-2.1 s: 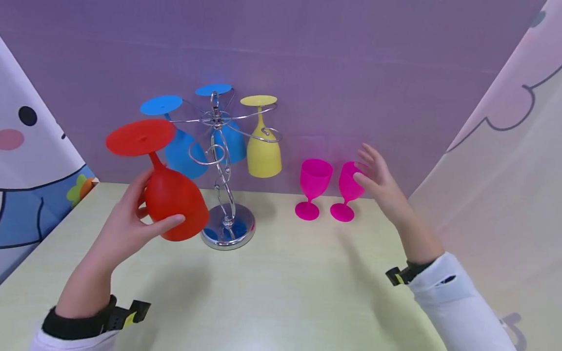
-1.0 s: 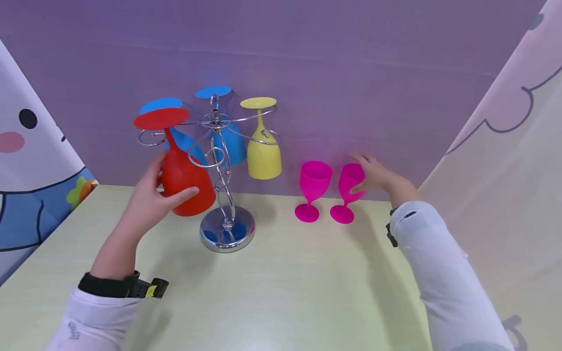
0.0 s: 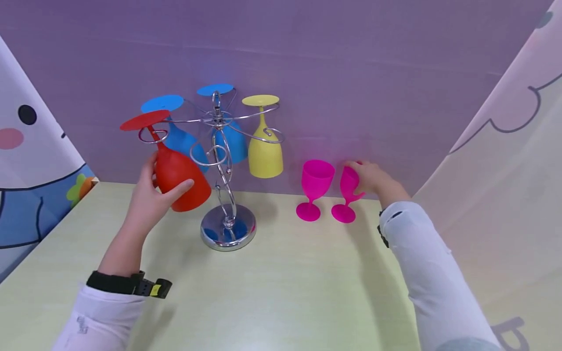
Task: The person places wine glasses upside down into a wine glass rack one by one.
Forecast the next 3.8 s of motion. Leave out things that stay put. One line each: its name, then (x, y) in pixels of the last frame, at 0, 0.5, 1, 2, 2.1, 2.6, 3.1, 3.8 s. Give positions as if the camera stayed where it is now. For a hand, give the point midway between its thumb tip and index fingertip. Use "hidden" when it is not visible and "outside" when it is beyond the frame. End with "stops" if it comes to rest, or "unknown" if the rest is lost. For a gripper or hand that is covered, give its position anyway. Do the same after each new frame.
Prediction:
left hand: (177, 167) (175, 171) (176, 174) (177, 174) (176, 173) (165, 168) (153, 163) (144, 126)

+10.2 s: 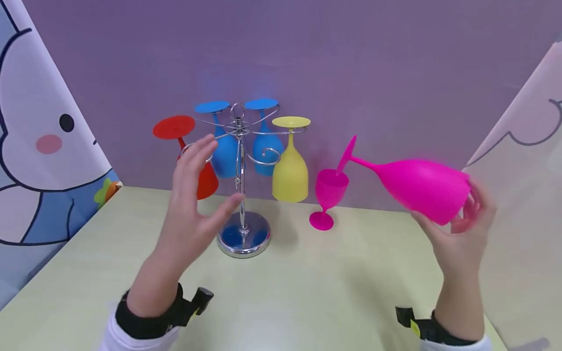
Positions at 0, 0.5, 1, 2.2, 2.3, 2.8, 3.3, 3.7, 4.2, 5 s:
pink plastic wine glass: (413, 185) (390, 207) (345, 222) (297, 242) (295, 242) (295, 241) (296, 242) (296, 244) (297, 246) (291, 239)
left hand: (230, 171) (246, 207) (260, 215) (286, 231) (286, 232) (293, 239) unknown
right hand: (429, 194) (407, 214) (358, 221) (304, 240) (304, 241) (305, 242) (306, 242) (305, 242) (305, 243) (311, 237)

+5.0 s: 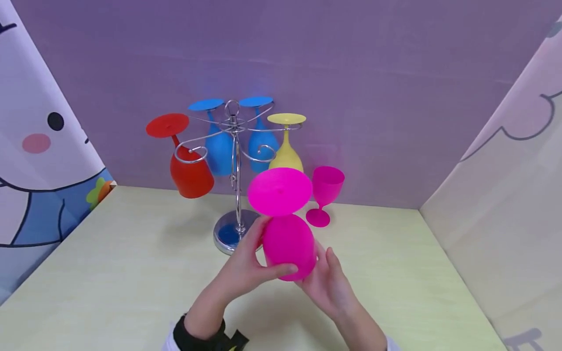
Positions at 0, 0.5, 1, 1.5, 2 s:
pink plastic wine glass: (287, 236) (269, 224) (238, 212) (226, 200) (224, 191)
left hand: (284, 234) (266, 223) (238, 210) (227, 200) (224, 190)
right hand: (307, 233) (318, 225) (329, 216) (343, 178) (333, 161)

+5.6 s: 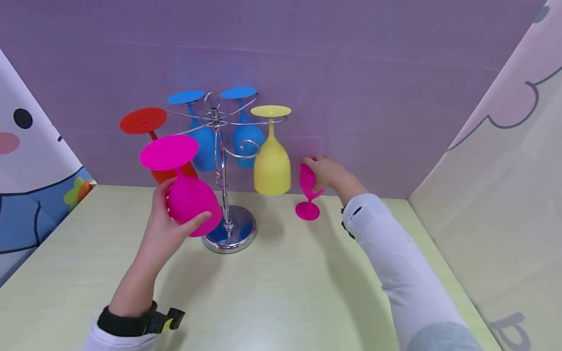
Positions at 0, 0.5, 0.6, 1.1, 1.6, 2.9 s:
left hand: (192, 194) (190, 196) (190, 196) (186, 195) (182, 191) (143, 155)

